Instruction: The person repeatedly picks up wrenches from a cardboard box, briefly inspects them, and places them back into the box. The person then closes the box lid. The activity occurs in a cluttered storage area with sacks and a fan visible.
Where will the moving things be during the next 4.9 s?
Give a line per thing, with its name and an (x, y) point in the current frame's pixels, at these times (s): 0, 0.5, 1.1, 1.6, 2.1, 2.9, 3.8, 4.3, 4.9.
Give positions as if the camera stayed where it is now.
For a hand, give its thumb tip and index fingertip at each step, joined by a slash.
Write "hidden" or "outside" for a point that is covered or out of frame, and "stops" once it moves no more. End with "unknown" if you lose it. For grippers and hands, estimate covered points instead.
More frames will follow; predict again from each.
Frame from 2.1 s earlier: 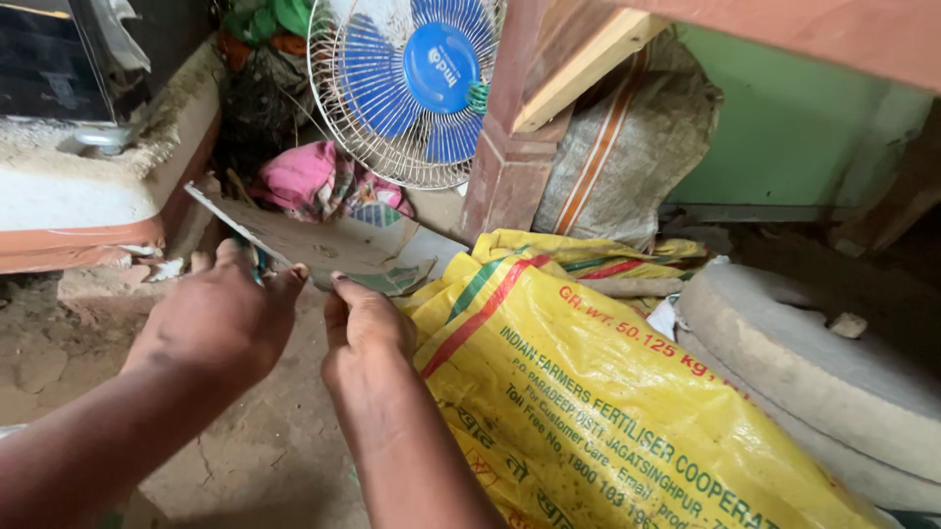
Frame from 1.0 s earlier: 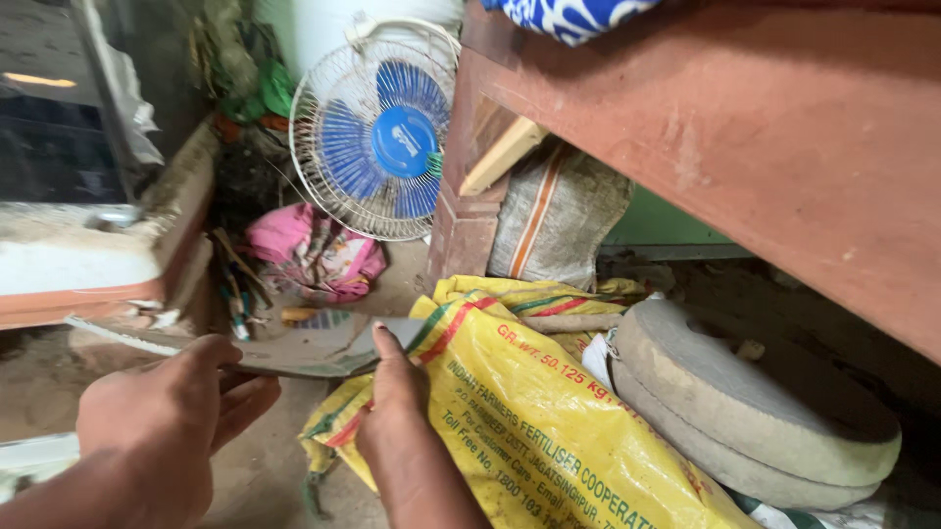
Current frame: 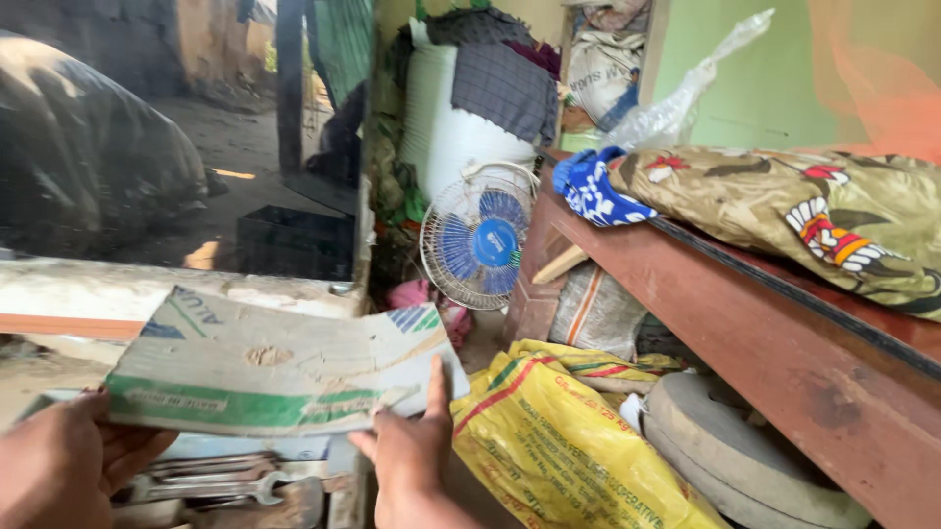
white and green printed lid sheet: (279, 363) (192, 425) (212, 449) (208, 463) (209, 463) (189, 465) (161, 470) stops
left hand: (97, 396)/(132, 399) outside/(17, 469) (2, 496)/(22, 469) (21, 518)/(43, 480) (27, 510)/(37, 479) (86, 464)/(99, 422) (220, 479)/(234, 400) (251, 459)/(261, 379) (129, 446)/(183, 408)
right hand: (381, 409)/(439, 363) (372, 434)/(418, 385) (386, 439)/(385, 420) (381, 452)/(378, 434) (385, 454)/(380, 436) (344, 454)/(344, 433) (213, 514)/(246, 430) (264, 492)/(287, 430) (321, 464)/(324, 457)

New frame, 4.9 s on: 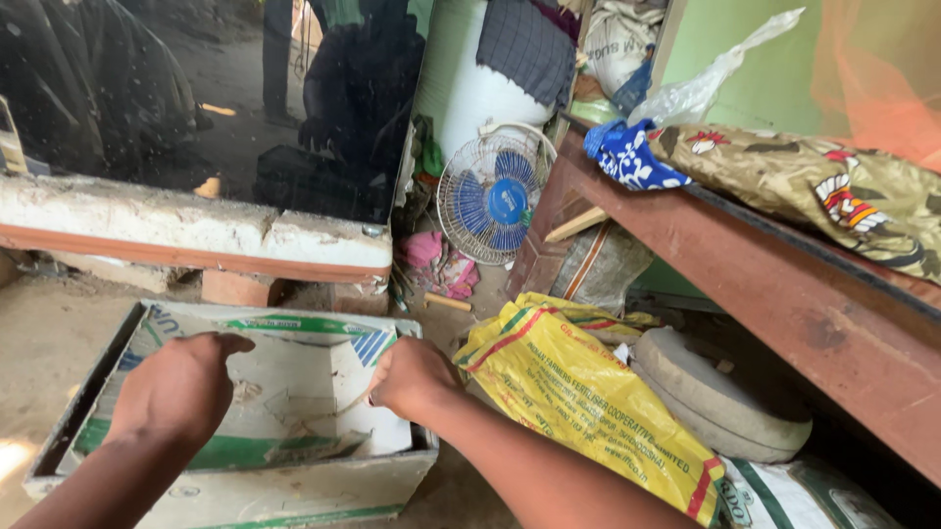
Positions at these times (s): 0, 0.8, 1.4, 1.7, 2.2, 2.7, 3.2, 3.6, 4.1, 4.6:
white and green printed lid sheet: (253, 392) (253, 392) (253, 392) (253, 392) (260, 392) (270, 391) (358, 356) (410, 304) (404, 303) (397, 298)
white and green open tool box: (244, 423) (244, 423) (244, 423) (263, 426) (250, 424) (261, 411) (359, 373) (410, 322) (403, 332) (390, 326)
left hand: (208, 372)/(248, 343) (161, 364)/(193, 323) (152, 348)/(176, 327) (132, 351)/(162, 320) (126, 362)/(134, 345) (154, 372)/(148, 361) (218, 346)/(209, 342) (299, 288)/(288, 284) (305, 269)/(307, 267) (388, 316)/(384, 274)
right hand: (376, 401)/(377, 395) (413, 372)/(401, 368) (426, 377)/(418, 370) (435, 375)/(439, 353) (429, 385)/(435, 383) (435, 384)/(443, 384) (505, 346)/(504, 346) (527, 298)/(531, 294) (509, 295)/(525, 297) (444, 312)/(446, 290)

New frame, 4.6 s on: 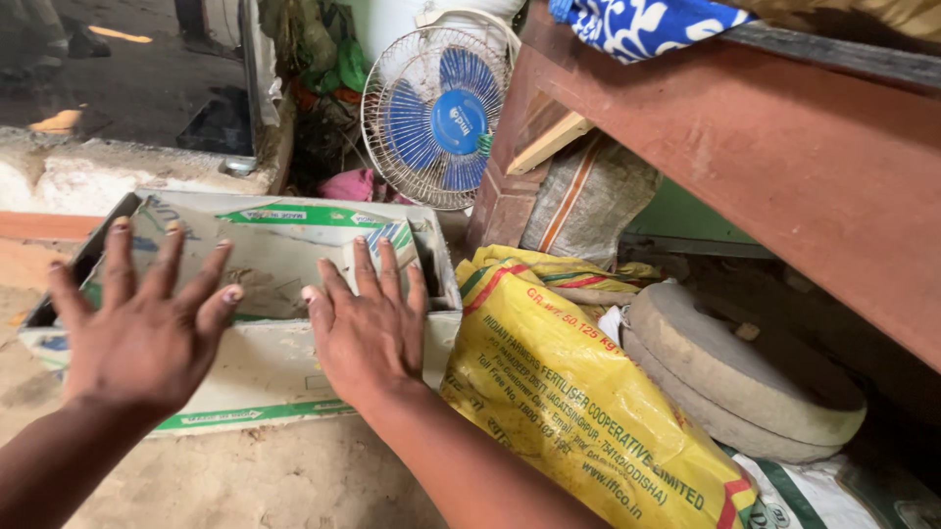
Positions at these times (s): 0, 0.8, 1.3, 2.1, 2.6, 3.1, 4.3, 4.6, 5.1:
left hand: (227, 305)/(224, 238) (258, 313)/(234, 241) (255, 307)/(223, 229) (270, 299)/(247, 207) (262, 328)/(247, 197) (269, 345)/(254, 199) (277, 353)/(244, 199) (271, 350)/(226, 181) (291, 353)/(237, 232)
right hand: (316, 295)/(326, 258) (285, 328)/(301, 287) (281, 382)/(284, 295) (268, 453)/(310, 328) outside/(181, 290) outside/(149, 309) outside/(175, 270) outside/(229, 251) (251, 450)/(260, 284)

